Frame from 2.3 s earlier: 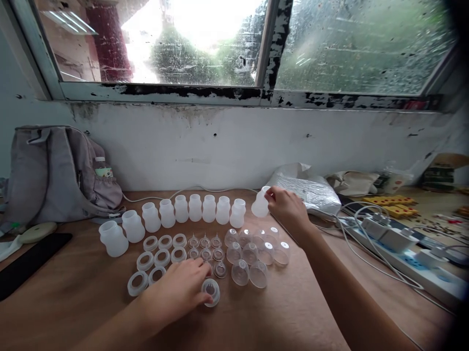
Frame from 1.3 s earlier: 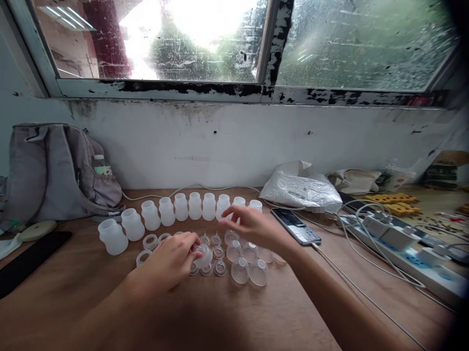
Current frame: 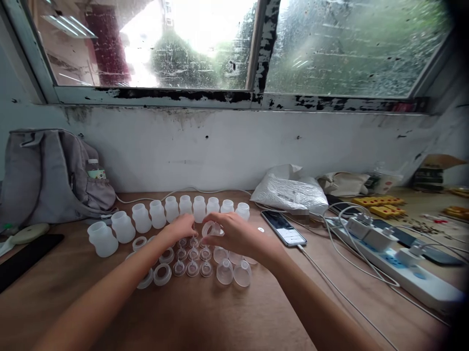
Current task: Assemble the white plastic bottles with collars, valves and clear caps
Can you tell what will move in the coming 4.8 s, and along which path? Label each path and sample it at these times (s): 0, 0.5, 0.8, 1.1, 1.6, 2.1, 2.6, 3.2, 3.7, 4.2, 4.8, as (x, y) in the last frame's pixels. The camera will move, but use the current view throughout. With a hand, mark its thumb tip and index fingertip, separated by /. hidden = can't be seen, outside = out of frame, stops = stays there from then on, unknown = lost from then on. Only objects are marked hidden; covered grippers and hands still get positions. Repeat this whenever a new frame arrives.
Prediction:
white collar ring: (212, 231) (205, 221) (177, 251) (108, 260) (113, 265) (114, 260) stops
white collar ring: (162, 274) (162, 274) (162, 274) (162, 274) (162, 274) (162, 274) (162, 274) (162, 274) (161, 275) (189, 291) (187, 298)
clear silicone valve: (180, 268) (180, 268) (180, 268) (180, 268) (180, 268) (180, 268) (180, 268) (184, 282) (187, 301) (193, 291) (189, 293)
left hand: (197, 236)/(193, 233) (192, 237)/(199, 224) (173, 260)/(176, 259) (115, 265)/(112, 264) (124, 261)/(127, 255) (174, 261)/(177, 260) (175, 272)/(175, 261) (185, 288)/(186, 281) (172, 276)/(161, 272) (185, 303)/(189, 295) (191, 314)/(196, 284)
right hand: (202, 239)/(203, 229) (200, 227)/(204, 213) (191, 257)/(193, 237) (195, 313)/(193, 319) (201, 311)/(199, 317) (205, 303)/(203, 307) (202, 298)/(196, 300) (207, 298)/(198, 299) (197, 303)/(192, 297) (204, 297)/(198, 295) (276, 224)/(274, 216)

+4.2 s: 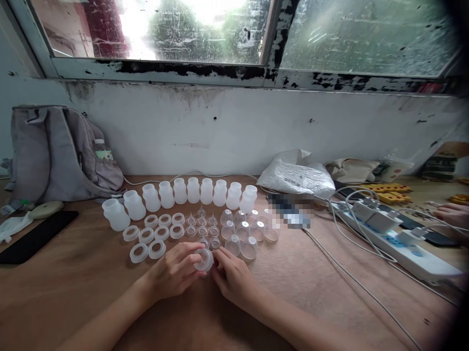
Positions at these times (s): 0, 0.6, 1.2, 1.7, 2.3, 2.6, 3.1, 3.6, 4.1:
white collar ring: (203, 259) (201, 266) (201, 267) (206, 268) (212, 264) (214, 265) (216, 270) stops
clear silicone valve: (204, 261) (201, 263) (200, 264) (205, 263) (210, 264) (212, 265) (214, 269) stops
left hand: (199, 270)/(202, 263) (204, 279)/(207, 255) (200, 269)/(206, 261) (198, 262)/(204, 262) (203, 254)/(206, 253) (210, 263)/(212, 258) (212, 271)/(216, 262) (203, 279)/(215, 265) (199, 287)/(215, 265)
right hand: (215, 266)/(209, 264) (283, 205)/(282, 198) (282, 205)/(282, 199) (207, 282)/(204, 256) (216, 262)/(214, 257) (217, 263)/(215, 259) (218, 267)/(216, 259) stops

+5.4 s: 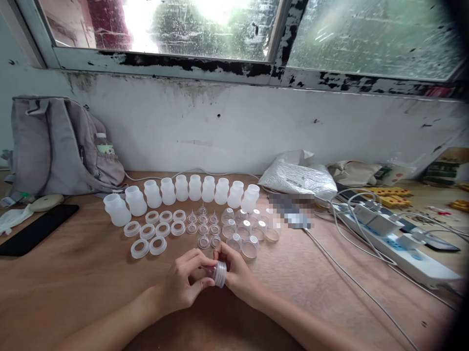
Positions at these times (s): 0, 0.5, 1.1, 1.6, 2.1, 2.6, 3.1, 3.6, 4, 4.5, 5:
white plastic bottle: (250, 198) (250, 198) (250, 198) (227, 243) (221, 252) (221, 253) (220, 254) (222, 270) (211, 267) (195, 255) (192, 254)
white collar ring: (220, 274) (208, 253) (199, 240) (196, 237) (200, 246) (201, 244) (201, 244) (202, 252) (200, 239) (195, 226) (205, 230)
clear silicone valve: (213, 272) (199, 252) (191, 239) (188, 238) (191, 245) (192, 238) (193, 238) (194, 246) (195, 229) (194, 215) (210, 220)
clear dome cap: (234, 242) (234, 242) (234, 242) (234, 242) (234, 242) (234, 242) (234, 242) (234, 242) (234, 242) (233, 246) (234, 266)
left hand: (212, 279)/(217, 266) (203, 254)/(204, 247) (194, 240)/(196, 234) (190, 238)/(192, 233) (195, 244)/(195, 244) (193, 241)/(190, 224) (194, 238)/(193, 225) (201, 255)/(204, 242) (205, 254)/(211, 241) (192, 239)/(202, 235) (195, 240)/(200, 233)
right hand: (207, 272)/(219, 264) (229, 241)/(227, 238) (245, 199)/(256, 195) (226, 253)/(227, 234) (223, 261)/(219, 243) (220, 265)/(220, 242) (219, 265)/(220, 242) (217, 266)/(219, 260) (220, 259)/(208, 250) (236, 239)/(235, 237) (233, 263)/(229, 256)

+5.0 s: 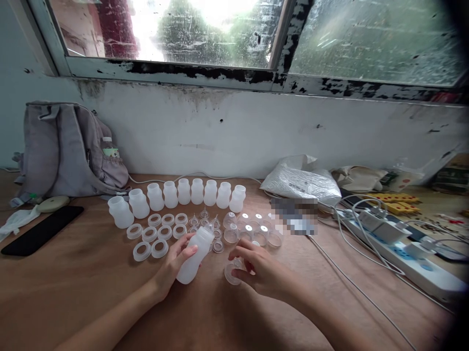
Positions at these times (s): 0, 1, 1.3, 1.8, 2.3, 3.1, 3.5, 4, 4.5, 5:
white plastic bottle: (193, 258) (202, 270) (199, 270) (192, 275) (222, 200) (248, 202) stops
white collar ring: (206, 234) (220, 256) (218, 257) (216, 255) (246, 184) (255, 190) stops
clear silicone valve: (211, 224) (227, 251) (225, 251) (223, 249) (253, 177) (258, 184) stops
white collar ring: (180, 231) (180, 231) (180, 231) (180, 231) (180, 231) (179, 232) (185, 251) (189, 240) (197, 264) (197, 266)
clear silicone valve: hidden (205, 245) (205, 245) (205, 245) (205, 245) (205, 245) (205, 245) (205, 244) (197, 262) (198, 263)
clear dome cap: (234, 271) (229, 250) (225, 251) (222, 250) (254, 179) (258, 185) stops
left hand: (197, 244)/(201, 237) (211, 268)/(216, 254) (209, 269)/(215, 257) (206, 268)/(211, 255) (191, 246)/(194, 224) (179, 241)/(183, 229) (190, 255)/(188, 254) (188, 247)/(189, 246) (199, 272)/(204, 254) (201, 268)/(202, 257)
right hand: (234, 268)/(230, 260) (236, 241)/(232, 241) (231, 243)/(231, 248) (226, 242)/(227, 250) (249, 187)/(255, 169) (255, 189)/(258, 180) (232, 233)/(225, 228) (210, 268)/(200, 250) (219, 270)/(206, 264) (221, 265)/(209, 259)

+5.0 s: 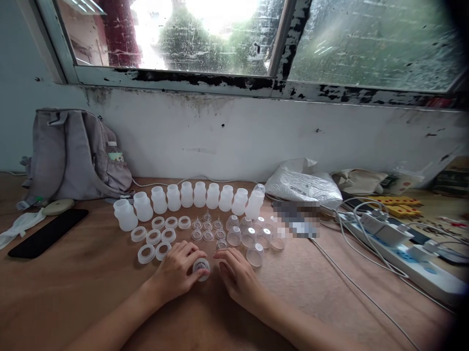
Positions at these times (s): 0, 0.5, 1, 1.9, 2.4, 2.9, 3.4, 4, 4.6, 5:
white plastic bottle: (239, 202) (239, 202) (239, 202) (239, 202) (239, 202) (239, 202) (239, 202) (220, 249) (216, 256) (218, 254)
white collar ring: (202, 269) (210, 267) (218, 271) (219, 272) (220, 270) (201, 246) (201, 246) (192, 240) (195, 244) (196, 246)
clear silicone valve: (202, 266) (208, 269) (215, 272) (214, 271) (212, 266) (194, 245) (194, 245) (186, 239) (190, 244) (188, 245)
left hand: (206, 270)/(207, 259) (205, 255)/(210, 258) (215, 275)/(217, 266) (218, 281)/(221, 266) (216, 268)/(212, 260) (198, 242)/(195, 248) (196, 242)/(195, 247) (186, 236)/(188, 246) (189, 239)/(192, 250) (191, 240)/(193, 248)

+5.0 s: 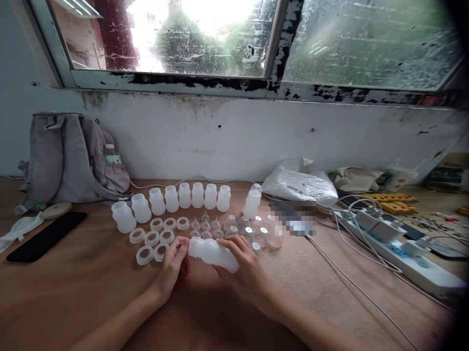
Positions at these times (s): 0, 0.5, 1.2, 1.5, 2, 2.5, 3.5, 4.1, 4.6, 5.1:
white plastic bottle: (216, 253) (219, 256) (218, 254) (216, 256) (218, 254) (215, 257) (194, 258) (190, 265) (201, 262) (204, 271)
white collar ring: (194, 247) (196, 251) (198, 245) (197, 248) (199, 246) (198, 247) (189, 230) (197, 238) (215, 253) (222, 265)
clear silicone valve: (186, 246) (188, 249) (190, 241) (189, 245) (191, 242) (190, 243) (187, 219) (201, 227) (223, 248) (231, 262)
clear dome cap: (254, 252) (254, 252) (254, 252) (254, 252) (254, 252) (254, 252) (254, 252) (236, 240) (227, 243) (231, 262)
left hand: (189, 241)/(191, 249) (191, 242)/(189, 255) (188, 243)/(190, 232) (188, 243)/(187, 232) (191, 244)/(190, 234) (192, 242)/(197, 235) (187, 239)/(200, 241) (201, 254)/(201, 250) (210, 276)/(208, 250) (214, 286)/(214, 259)
right hand: (220, 264)/(216, 245) (221, 267)/(216, 245) (218, 267)/(217, 248) (217, 270)/(216, 250) (218, 267)/(217, 246) (216, 268)/(216, 245) (228, 243)/(221, 245) (244, 240)/(243, 236) (236, 235)/(232, 230) (228, 246)/(227, 258)

